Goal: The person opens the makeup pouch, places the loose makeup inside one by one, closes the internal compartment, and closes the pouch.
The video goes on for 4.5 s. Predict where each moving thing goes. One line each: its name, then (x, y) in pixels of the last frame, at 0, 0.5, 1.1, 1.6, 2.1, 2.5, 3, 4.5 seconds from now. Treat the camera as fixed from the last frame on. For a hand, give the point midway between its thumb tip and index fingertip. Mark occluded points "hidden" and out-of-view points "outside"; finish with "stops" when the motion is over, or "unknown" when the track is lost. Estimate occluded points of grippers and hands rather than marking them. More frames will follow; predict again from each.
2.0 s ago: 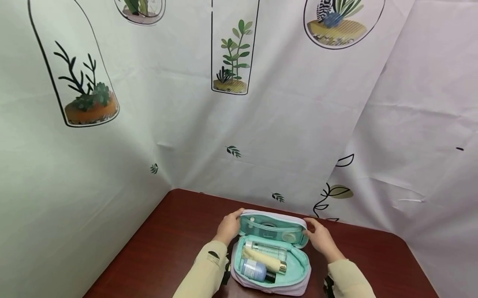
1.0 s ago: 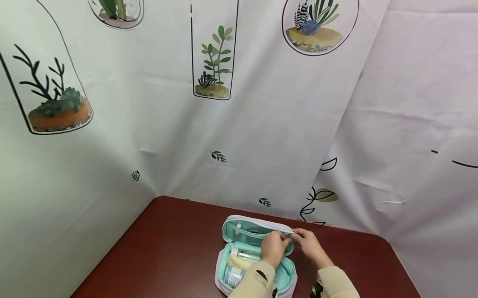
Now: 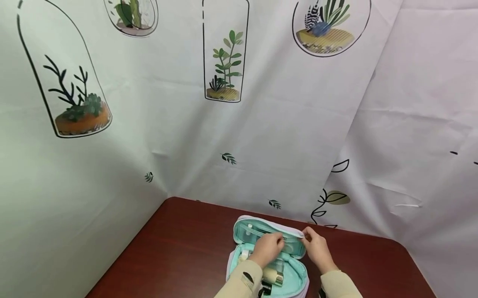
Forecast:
left hand: (279, 247) (253, 239) (235, 232) (234, 234) (231, 239) (230, 224) (231, 238) (252, 257)
right hand: (300, 241) (300, 242) (300, 242) (300, 243) (300, 256) (305, 239) (303, 246) (291, 251)

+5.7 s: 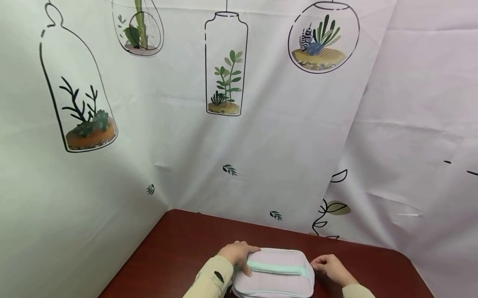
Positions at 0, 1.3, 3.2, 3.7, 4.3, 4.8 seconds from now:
lilac makeup pouch with mint lining and handle: (273, 275) (272, 277) (267, 267) (266, 269) (261, 274) (261, 272)
left hand: (253, 266) (251, 264) (260, 259) (266, 278) (269, 283) (268, 278)
right hand: (311, 272) outside (293, 296) (297, 291) (303, 292) (303, 287)

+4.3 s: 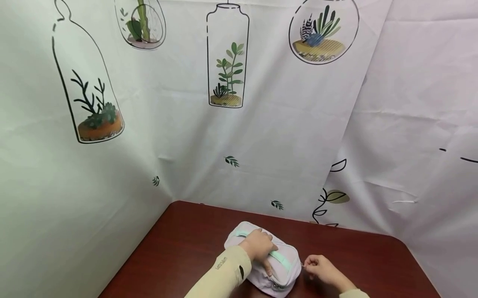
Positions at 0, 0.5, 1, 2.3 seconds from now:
left hand: (272, 268) (271, 263) (272, 257) unknown

